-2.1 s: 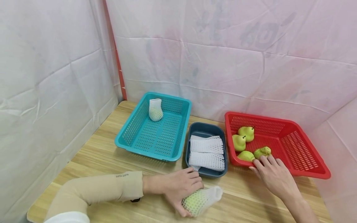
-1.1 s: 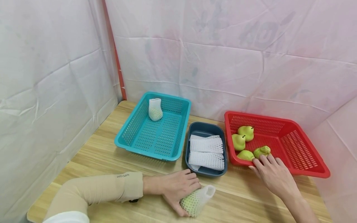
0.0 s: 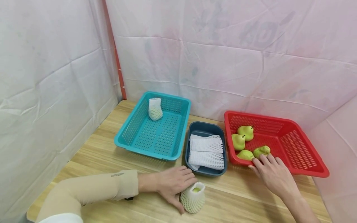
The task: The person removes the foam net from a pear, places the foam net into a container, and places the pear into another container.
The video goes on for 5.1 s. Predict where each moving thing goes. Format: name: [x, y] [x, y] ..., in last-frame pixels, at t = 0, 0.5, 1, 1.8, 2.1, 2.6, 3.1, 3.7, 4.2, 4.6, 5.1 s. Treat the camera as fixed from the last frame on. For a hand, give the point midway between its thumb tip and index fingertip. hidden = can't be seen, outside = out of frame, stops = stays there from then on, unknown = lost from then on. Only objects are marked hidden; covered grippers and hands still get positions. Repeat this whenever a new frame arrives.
left hand: [197, 199] [192, 193] [184, 176] [167, 162] [164, 159] stops
right hand: [261, 166] [261, 166] [261, 166] [259, 165] [251, 169] [233, 180] [215, 191] [202, 197] [195, 204] [195, 205] [198, 207]

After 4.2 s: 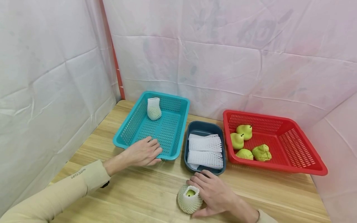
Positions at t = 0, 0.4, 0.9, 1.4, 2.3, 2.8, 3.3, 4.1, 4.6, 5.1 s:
white foam net: [190, 199] [190, 198] [191, 198] [191, 196] [192, 194] [194, 191] [195, 191] [199, 173] [202, 147] [202, 137]
right hand: [194, 203] [195, 205] [197, 206] [199, 204] [199, 203] [201, 199] [205, 197] [214, 173] [219, 151] [219, 139]

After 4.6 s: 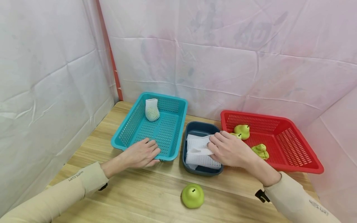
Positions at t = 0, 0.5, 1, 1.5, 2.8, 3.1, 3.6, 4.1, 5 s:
white foam net: [200, 147] [200, 137] [199, 130] [199, 120] [203, 130] stops
right hand: [217, 151] [217, 139] [213, 129] [214, 121] [207, 133] [208, 146] [207, 171] [200, 194] [195, 203]

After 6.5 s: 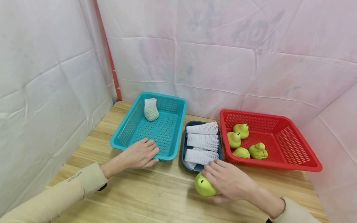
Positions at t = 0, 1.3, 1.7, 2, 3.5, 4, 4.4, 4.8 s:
green pear: [205, 185] [245, 142] [250, 138] [249, 138] [249, 144] stops
right hand: [212, 188] [252, 143] [257, 140] [258, 142] [256, 145] [258, 141] [257, 143] [255, 153]

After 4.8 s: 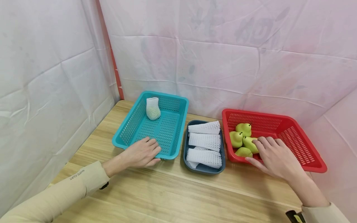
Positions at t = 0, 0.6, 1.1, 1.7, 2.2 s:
left hand: [162, 158] [162, 158] [162, 149] [160, 114] [156, 105]
right hand: [258, 153] [258, 162] stops

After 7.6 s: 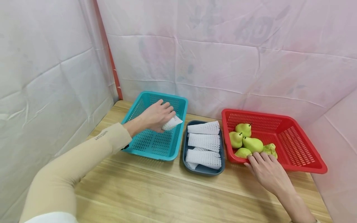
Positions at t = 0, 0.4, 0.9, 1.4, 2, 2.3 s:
pear wrapped in white foam net: [171, 123] [178, 136] [184, 158] [188, 179] [191, 197] [191, 199]
left hand: [173, 124] [181, 137] [187, 158] [191, 181] [195, 199] [195, 201]

